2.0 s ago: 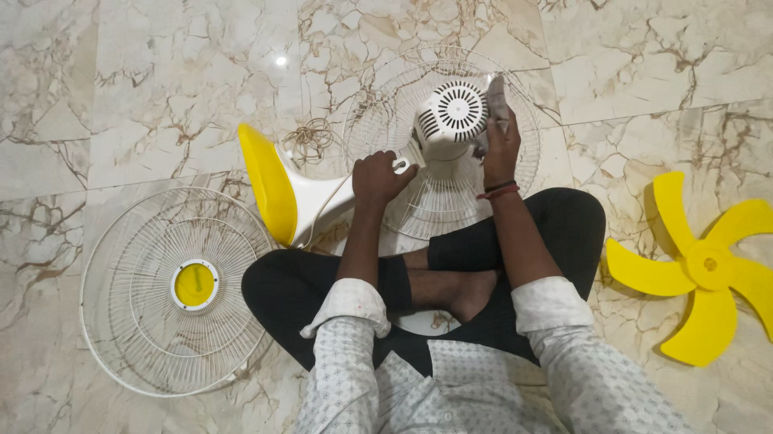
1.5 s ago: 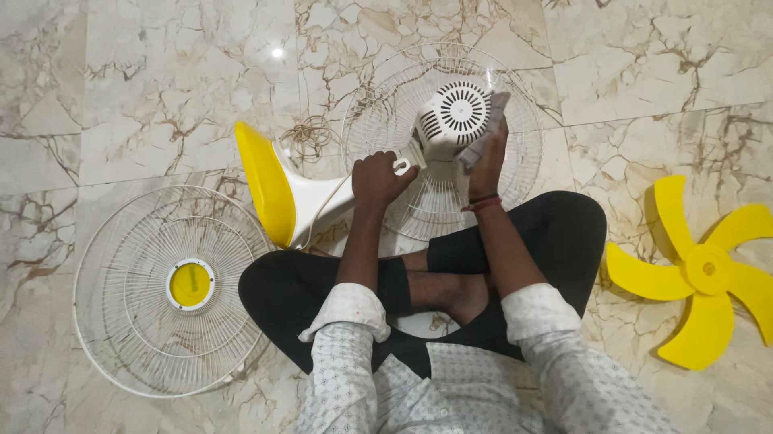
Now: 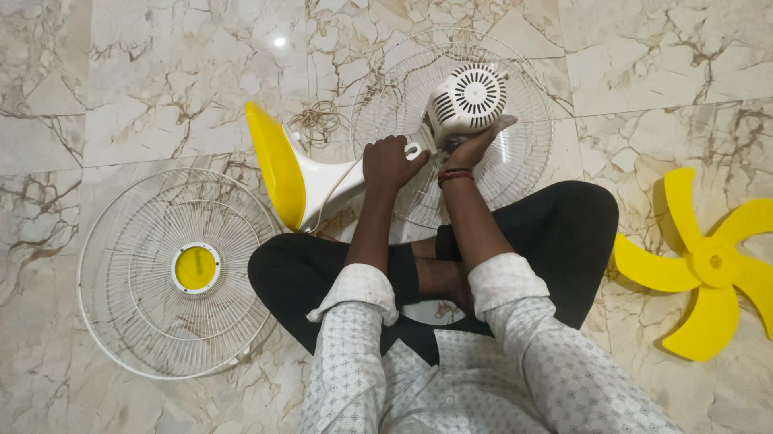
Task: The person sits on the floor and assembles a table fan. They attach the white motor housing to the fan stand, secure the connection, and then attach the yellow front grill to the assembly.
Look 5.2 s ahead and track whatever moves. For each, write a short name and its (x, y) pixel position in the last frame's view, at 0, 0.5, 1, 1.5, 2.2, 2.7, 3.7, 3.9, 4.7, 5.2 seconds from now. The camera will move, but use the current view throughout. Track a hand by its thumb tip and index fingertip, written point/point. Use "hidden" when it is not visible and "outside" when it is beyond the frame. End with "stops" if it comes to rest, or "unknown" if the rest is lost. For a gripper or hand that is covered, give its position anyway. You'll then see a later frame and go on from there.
grey cleaning cloth: (502, 123) (499, 74) (502, 120) (427, 142) (418, 133) (419, 135) (424, 139) (421, 140) hidden hidden
left hand: (429, 155)/(403, 153) (428, 156)/(403, 153) (423, 153)/(407, 150) (413, 156)/(392, 155) stops
right hand: (508, 126)/(489, 108) (517, 92)/(494, 82) (499, 129)/(489, 127) (430, 156)/(432, 142) (424, 172)/(408, 132) (433, 169)/(416, 134) (432, 182)/(422, 147) (427, 181)/(420, 146) (425, 156)/(417, 129) (426, 162)/(413, 134)

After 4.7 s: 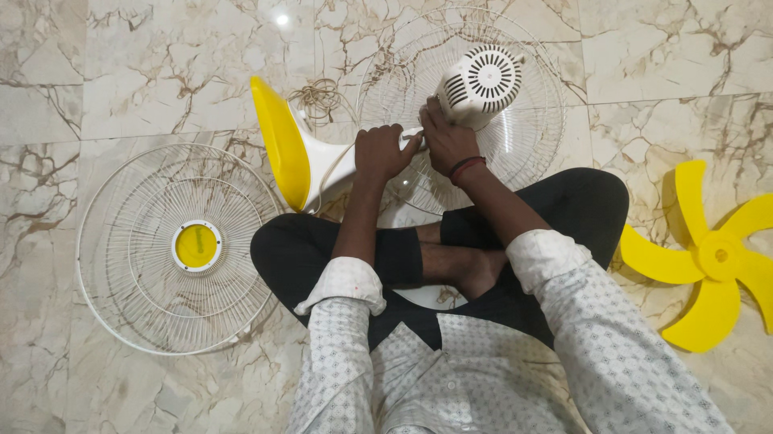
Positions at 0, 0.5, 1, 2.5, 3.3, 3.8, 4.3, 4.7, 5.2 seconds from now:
grey cleaning cloth: hidden hidden (429, 119) hidden hidden (436, 145) (436, 161) (420, 169) (414, 171)
right hand: (434, 138)/(426, 109) (435, 144)/(422, 115) (444, 154)/(428, 120) (441, 164)/(433, 129) (437, 144)/(428, 115) (447, 182)/(434, 147) (437, 170)/(439, 130) (423, 188)/(420, 148) (419, 182)/(414, 150)

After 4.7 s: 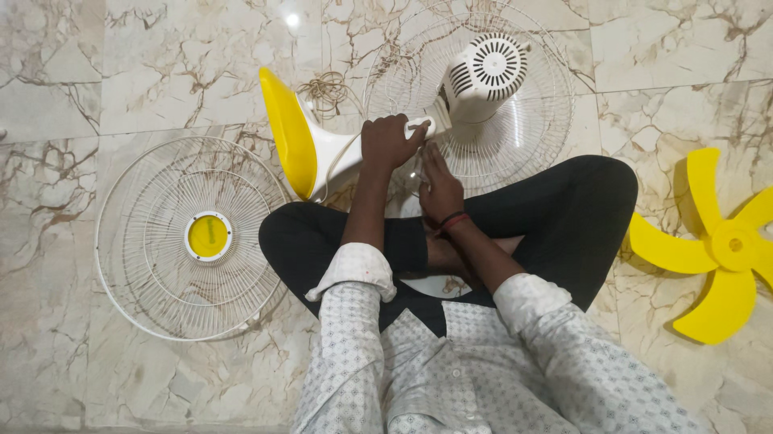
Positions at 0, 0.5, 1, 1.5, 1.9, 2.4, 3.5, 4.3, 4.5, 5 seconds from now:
grey cleaning cloth: (424, 163) (418, 166) (450, 172) (441, 133) (442, 119) (438, 110) (445, 146) (446, 163) (445, 154) (447, 148)
left hand: (428, 126)/(403, 132) (425, 130)/(404, 129) (342, 144)/(323, 118) (309, 170)/(293, 158) stops
right hand: (428, 182)/(424, 141) (423, 176)/(419, 144) (442, 169)/(443, 153) (444, 146)/(441, 120) (451, 157)/(437, 130) (446, 142)/(435, 118) (455, 176)/(443, 149) (452, 194)/(441, 164) (451, 183)/(444, 154) (449, 176)/(446, 149)

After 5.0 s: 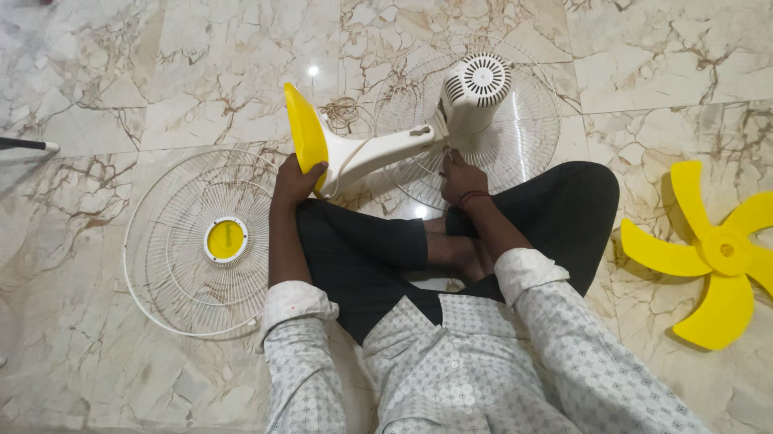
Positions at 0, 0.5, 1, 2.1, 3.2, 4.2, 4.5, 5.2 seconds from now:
left hand: (324, 163)/(313, 158) (324, 163)/(313, 160) (323, 158)/(298, 135) (260, 153)/(220, 146) (301, 146)/(277, 132) (320, 157)/(310, 151) (320, 158)/(310, 153) (295, 142)/(249, 129)

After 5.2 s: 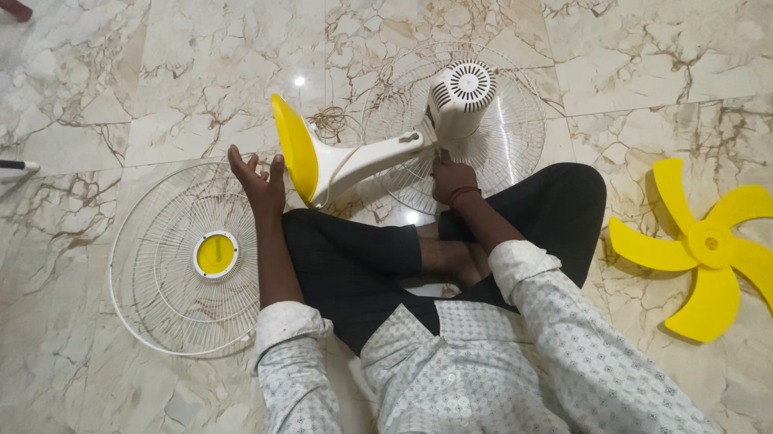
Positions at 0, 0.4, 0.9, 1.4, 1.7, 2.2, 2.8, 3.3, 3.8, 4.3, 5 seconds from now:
grey cleaning cloth: (438, 154) (441, 158) (439, 175) (444, 173) (443, 167) (441, 163) (437, 181) (436, 177) (440, 161) (441, 162) (439, 173)
left hand: (281, 159)/(234, 148) (292, 164)/(247, 146) (316, 180)/(303, 168) (358, 102)/(318, 51) (378, 83)/(333, 24) (379, 178)/(360, 152) stops
right hand: (437, 178)/(437, 161) (439, 182)/(438, 157) (441, 199)/(438, 177) (445, 196)/(441, 176) (444, 196)/(441, 177) (441, 189)/(440, 164) (439, 206)/(437, 181) (437, 204)/(434, 181) (437, 187)/(438, 166) (440, 189)/(439, 167) (437, 200)/(437, 179)

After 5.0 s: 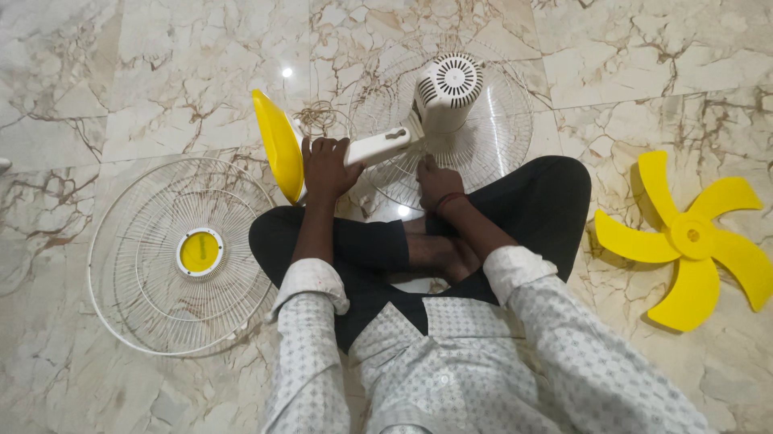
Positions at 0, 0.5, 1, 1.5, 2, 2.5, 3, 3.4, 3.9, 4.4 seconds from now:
grey cleaning cloth: (425, 162) (428, 150) (429, 142) (430, 143) (426, 151) (421, 169) (427, 151) (429, 141) (426, 161) (423, 168)
right hand: (424, 189)/(423, 168) (426, 177)/(424, 151) (429, 171)/(429, 151) (427, 170)/(427, 152) (428, 180)/(425, 165) (424, 200)/(420, 171) (424, 178)/(425, 157) (428, 171)/(425, 147) (425, 187)/(422, 164) (422, 193)/(421, 172)

